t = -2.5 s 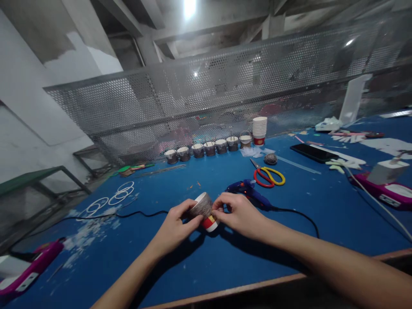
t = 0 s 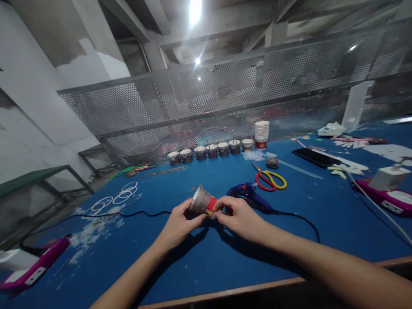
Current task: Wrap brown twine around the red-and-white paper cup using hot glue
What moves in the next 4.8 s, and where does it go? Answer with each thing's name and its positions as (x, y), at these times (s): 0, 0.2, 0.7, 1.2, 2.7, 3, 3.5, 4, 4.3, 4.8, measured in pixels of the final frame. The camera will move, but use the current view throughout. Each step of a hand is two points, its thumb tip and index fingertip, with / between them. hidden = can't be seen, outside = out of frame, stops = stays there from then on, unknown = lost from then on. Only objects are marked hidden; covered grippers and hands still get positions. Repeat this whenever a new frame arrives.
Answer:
red-and-white paper cup wrapped in twine: (204, 202) (203, 200) (197, 194) (200, 197) (205, 200) stops
blue hot glue gun: (248, 193) (248, 193) (248, 193) (243, 191) (239, 211) (239, 208) (241, 207) (241, 208) (240, 211) (235, 221)
strand of brown twine: (212, 213) (207, 218) (228, 212) stops
left hand: (205, 215)/(206, 209) (205, 212)/(205, 205) (199, 205)/(199, 198) (201, 206)/(202, 200) (205, 212)/(209, 203) (205, 213)/(210, 203) (206, 214)/(211, 205) (205, 214)/(210, 207) (206, 214)/(211, 207) (208, 213)/(212, 205)
right hand: (217, 216)/(214, 218) (214, 229)/(209, 232) (262, 212)/(273, 216) (238, 198)/(242, 200) (236, 218)/(238, 220) (236, 216)/(242, 220) (236, 215)/(243, 219) (236, 215)/(242, 221) (237, 218)/(243, 222) (234, 227)/(239, 229)

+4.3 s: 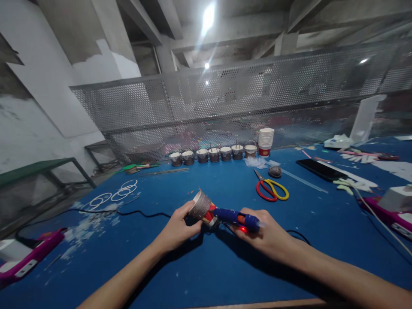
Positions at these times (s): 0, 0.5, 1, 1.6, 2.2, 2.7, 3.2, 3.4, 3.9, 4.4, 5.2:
red-and-white paper cup wrapped in twine: (203, 208) (204, 207) (205, 211) (202, 205) (198, 197) (209, 202) (212, 211) (212, 210) (212, 213) (213, 213) (215, 210)
blue hot glue gun: (238, 220) (232, 230) (242, 208) (246, 194) (252, 197) stops
strand of brown twine: (225, 221) (225, 221) (225, 221) (225, 221) (213, 213) (222, 209) (223, 208) (222, 208) (222, 209) (224, 208) (225, 204)
left hand: (202, 220)/(208, 213) (205, 219)/(209, 211) (202, 221)/(208, 213) (201, 215)/(207, 207) (199, 207)/(200, 203) (213, 209)/(209, 203) (213, 216)/(212, 211) (213, 217)/(212, 212) (213, 218)/(211, 217) (209, 213)/(206, 217) (211, 217)/(207, 224)
right hand: (234, 227)/(240, 232) (231, 237)/(235, 239) (235, 216)/(237, 222) (239, 197)/(243, 204) (210, 221)/(215, 209) (220, 210)/(221, 213) (220, 209)/(219, 213) (221, 210)/(219, 213) (220, 209)/(219, 213) (221, 207)/(221, 212) (222, 204)/(223, 211)

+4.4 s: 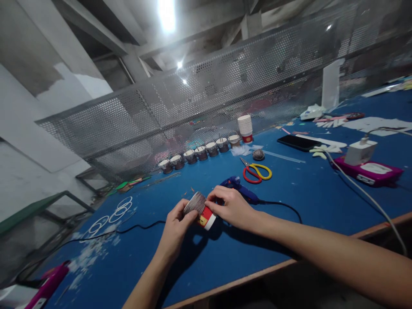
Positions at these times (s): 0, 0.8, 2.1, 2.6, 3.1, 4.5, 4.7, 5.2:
red-and-white paper cup wrapped in twine: (200, 210) (201, 207) (200, 213) (194, 201) (198, 204) (193, 200) (173, 200) (131, 207)
strand of brown twine: (205, 203) (207, 200) (205, 204) (207, 196) (210, 204) (206, 212) (204, 209) (149, 236)
left hand: (196, 211)/(194, 216) (198, 214)/(195, 222) (191, 210)/(194, 216) (188, 206)/(193, 200) (200, 214)/(203, 212) (195, 211)/(194, 206) (175, 209)/(172, 207) (137, 211)/(133, 212)
right hand: (207, 203)/(208, 207) (208, 200)/(210, 206) (206, 203)/(208, 210) (211, 198)/(205, 200) (209, 207)/(207, 206) (205, 217)/(212, 223) (215, 217)/(224, 228) (274, 241)/(265, 240)

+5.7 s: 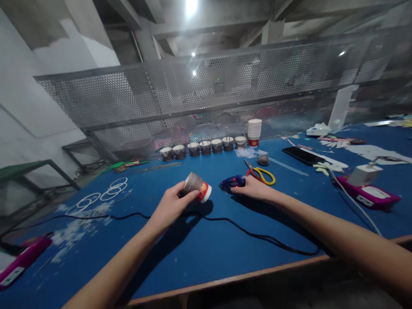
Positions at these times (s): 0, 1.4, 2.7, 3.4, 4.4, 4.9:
blue hot glue gun: (234, 183) (232, 200) (233, 201) (237, 192) (239, 189) (237, 196)
left hand: (198, 191)/(195, 196) (203, 199)/(203, 195) (201, 201)/(204, 193) stops
right hand: (231, 190)/(233, 194) (228, 209)/(233, 213) (229, 210)/(235, 213) (230, 202)/(242, 210) (230, 200)/(240, 207) (229, 210)/(241, 213)

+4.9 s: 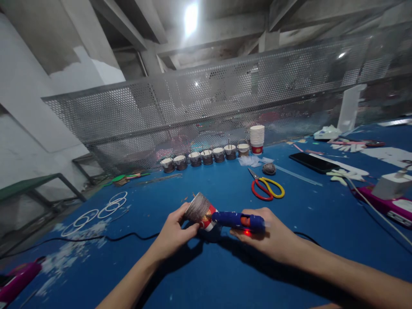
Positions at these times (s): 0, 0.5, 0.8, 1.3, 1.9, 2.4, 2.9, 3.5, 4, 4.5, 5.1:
red-and-white paper cup wrapped in twine: (202, 211) (200, 211) (195, 205) (191, 206) (193, 208) (193, 207) (201, 216) (206, 227) (204, 225) (206, 226) (203, 224)
blue hot glue gun: (240, 221) (243, 201) (238, 203) (240, 200) stops
strand of brown twine: hidden hidden hidden hidden hidden (210, 217) (211, 222) (212, 222) (211, 223) (213, 222) (211, 226)
left hand: (201, 223)/(205, 212) (197, 222)/(200, 210) (195, 215)/(196, 206) (193, 211)/(193, 208) (194, 225)/(197, 229) (193, 221)/(193, 227) (203, 225)/(204, 221) (208, 231)/(204, 231) (205, 229)/(199, 231) (206, 235)/(202, 233) (204, 231)/(199, 234)
right hand: (233, 234)/(247, 237) (234, 213)/(230, 211) (236, 214)/(237, 214) (249, 208)/(256, 207) (200, 251)/(198, 224) (212, 222)/(210, 220) (213, 222)/(211, 226) (215, 219)/(215, 224) (215, 220)/(217, 226) (216, 219)/(218, 225) (214, 225)/(217, 230)

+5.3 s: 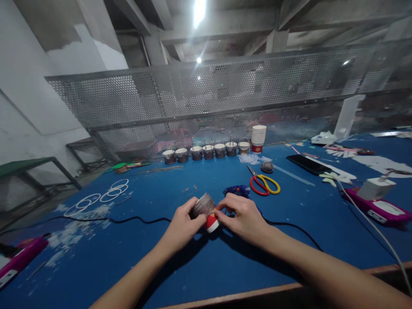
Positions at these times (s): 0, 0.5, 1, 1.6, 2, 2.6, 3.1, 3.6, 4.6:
red-and-white paper cup wrapped in twine: (206, 212) (207, 211) (209, 210) (210, 204) (208, 207) (210, 210) (208, 209) (200, 198) (204, 203)
strand of brown twine: (214, 211) (215, 211) (216, 208) (217, 208) (215, 208) (214, 209) (213, 211) (210, 223) (212, 208)
left hand: (204, 215)/(202, 217) (205, 217)/(203, 218) (200, 204)/(198, 218) (201, 210)/(204, 217) (202, 212)/(205, 214) (208, 216)/(207, 220) (209, 219)/(207, 218) (201, 206)/(200, 205) (209, 213)/(208, 211)
right hand: (217, 210)/(218, 215) (218, 210)/(218, 214) (220, 208)/(219, 213) (219, 208)/(219, 211) (217, 207)/(217, 212) (216, 208)/(217, 214) (214, 211)/(218, 214) (223, 263)/(216, 263) (215, 207)/(215, 212)

